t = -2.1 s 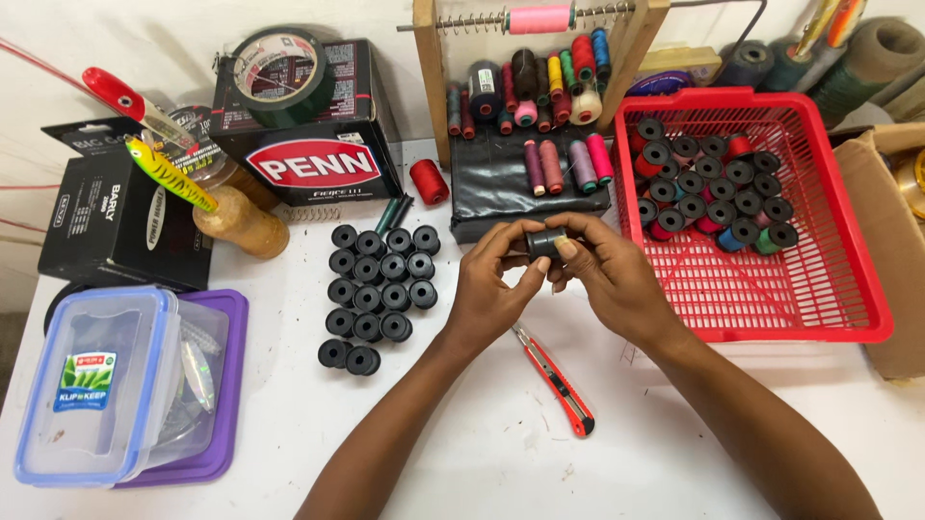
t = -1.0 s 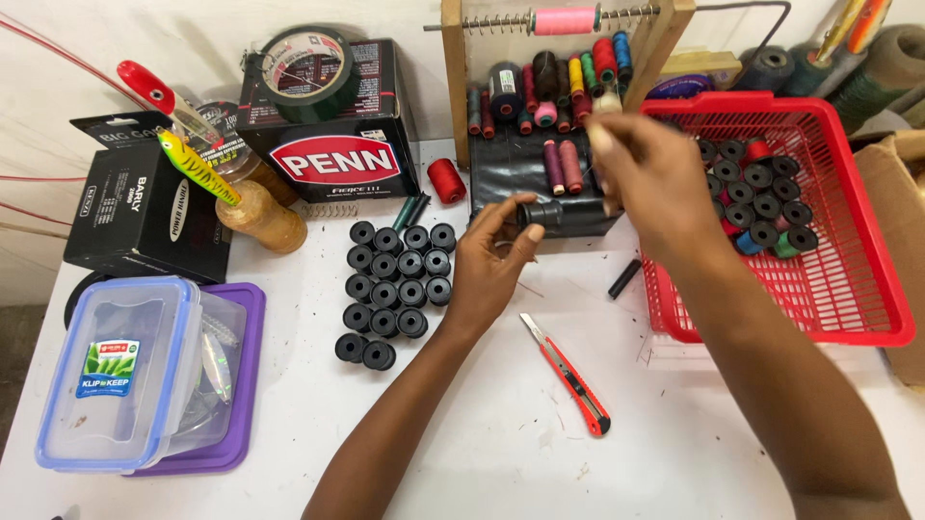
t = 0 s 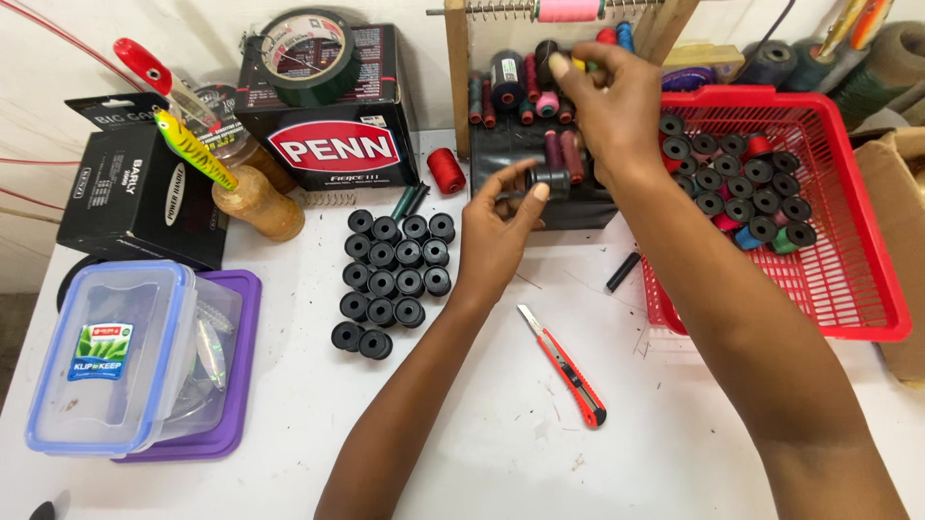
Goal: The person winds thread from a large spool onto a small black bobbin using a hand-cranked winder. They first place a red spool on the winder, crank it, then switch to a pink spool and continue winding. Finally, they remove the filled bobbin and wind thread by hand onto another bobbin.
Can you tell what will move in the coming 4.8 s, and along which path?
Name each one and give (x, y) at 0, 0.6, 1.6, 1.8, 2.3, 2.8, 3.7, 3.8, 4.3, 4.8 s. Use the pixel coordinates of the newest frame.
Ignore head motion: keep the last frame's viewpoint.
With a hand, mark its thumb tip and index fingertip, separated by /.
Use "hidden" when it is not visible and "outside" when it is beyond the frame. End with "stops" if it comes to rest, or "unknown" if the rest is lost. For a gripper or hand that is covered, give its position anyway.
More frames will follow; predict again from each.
small black bobbin: (548, 181) (550, 179) (590, 203) (597, 211) (599, 237) (574, 258) (562, 244) stops
pink thread strand: (575, 36) (564, 63) (584, 149) (587, 140) (586, 144) (568, 155) (571, 148) (573, 144) stops
left hand: (543, 188)/(536, 161) (544, 183)/(539, 159) (589, 204)/(582, 189) (589, 205)/(581, 199) (593, 228)/(586, 221) (568, 259)/(563, 242) (559, 250)/(553, 231) (559, 249)/(553, 229) (561, 252)/(559, 232) (558, 241)/(554, 232)
right hand: (558, 58)/(561, 59) (550, 107)/(550, 118) (582, 240)/(582, 239) (581, 242)/(582, 238) (588, 228)/(591, 225) (584, 230)/(583, 227) (570, 188)/(570, 196) (570, 184)/(571, 194) (576, 179)/(576, 192) (581, 179)/(580, 189)

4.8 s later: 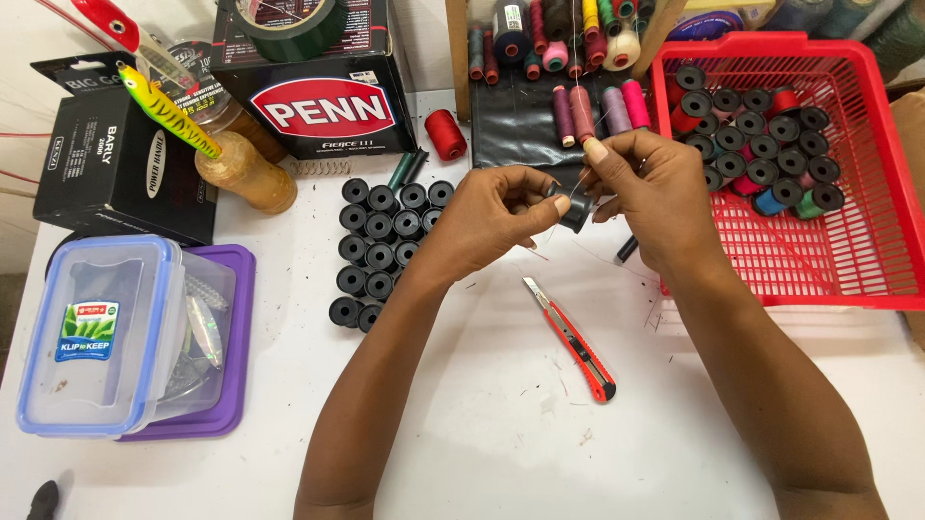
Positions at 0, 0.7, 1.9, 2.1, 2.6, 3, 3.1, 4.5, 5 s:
small black bobbin: (571, 208) (564, 185) (559, 178) (559, 190) (561, 209) (557, 211) (552, 210) (559, 195) (575, 202)
pink thread strand: (578, 94) (548, 90) (551, 92) (553, 92) (562, 105) (563, 111) (563, 114) (567, 87) (570, 94)
left hand: (564, 208)/(559, 198) (555, 173)/(546, 190) (549, 157)/(552, 166) (560, 170)/(557, 174) (560, 195)/(549, 198) (555, 208)/(544, 205) (553, 222)/(542, 206) (554, 193)/(550, 194) (569, 202)/(564, 198)
right hand: (590, 138)/(588, 150) (541, 201)/(560, 163) (544, 195)/(548, 190) (553, 189)/(557, 182) (577, 186)/(573, 183) (574, 194)/(571, 187) (569, 193)/(566, 186) (615, 166)/(580, 141) (624, 118)/(545, 130)

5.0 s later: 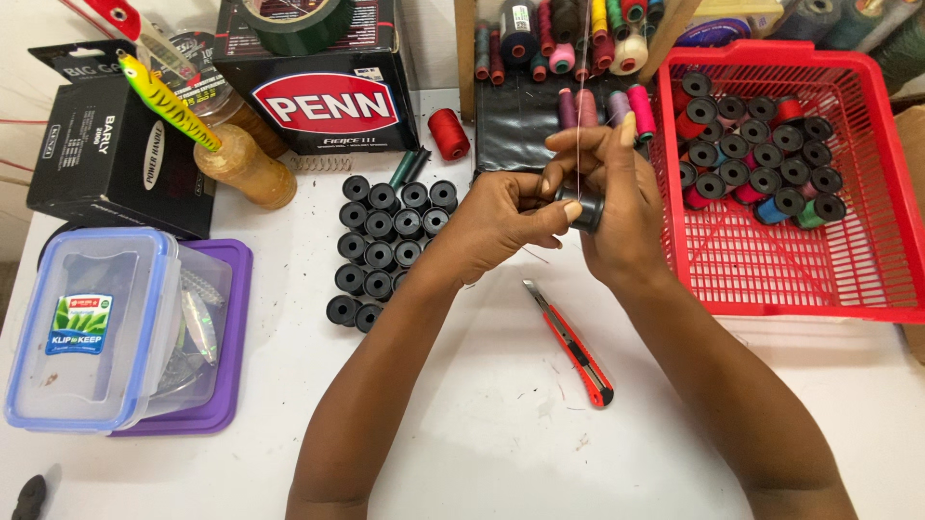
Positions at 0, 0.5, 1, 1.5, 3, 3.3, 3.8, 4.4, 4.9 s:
small black bobbin: (581, 209) (583, 209) (591, 207) (593, 202) (599, 212) (596, 221) (586, 249) stops
pink thread strand: (580, 101) (592, 101) (605, 100) (596, 97) (595, 109) (592, 114) (579, 128) (579, 138) (578, 143)
left hand: (576, 209)/(570, 205) (585, 210)/(576, 211) (580, 199)/(577, 203) (584, 209)/(580, 175) (583, 232)/(578, 215) (585, 235)/(577, 218) (572, 266)/(568, 253) (576, 270)/(567, 264) (575, 273)/(566, 270)
right hand: (634, 127)/(553, 136) (639, 119)/(567, 149) (657, 122)/(580, 129) (649, 160)/(587, 164) (624, 220)/(616, 189) (605, 236)/(609, 200) (605, 256)/(597, 228) (604, 262)/(595, 235) (608, 258)/(593, 236)

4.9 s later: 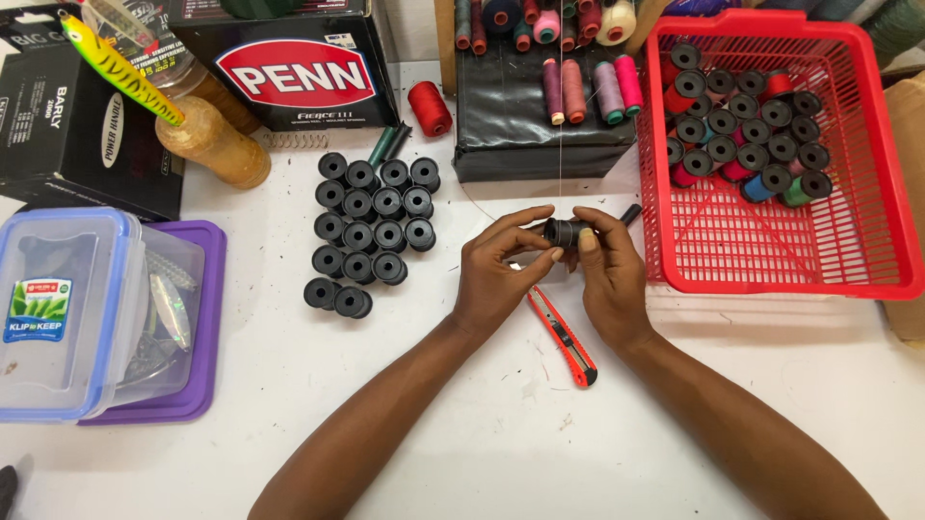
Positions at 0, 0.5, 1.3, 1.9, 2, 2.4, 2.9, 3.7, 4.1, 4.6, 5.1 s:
right hand: (591, 236)/(576, 214) (592, 238)/(576, 215) (591, 239)/(576, 215) (588, 239)/(577, 216) (592, 239)/(579, 213) (590, 241)/(578, 218) (593, 239)/(581, 216) (581, 242)/(577, 219) (575, 247)/(579, 228) (591, 245)/(589, 220) (584, 243)/(579, 220)

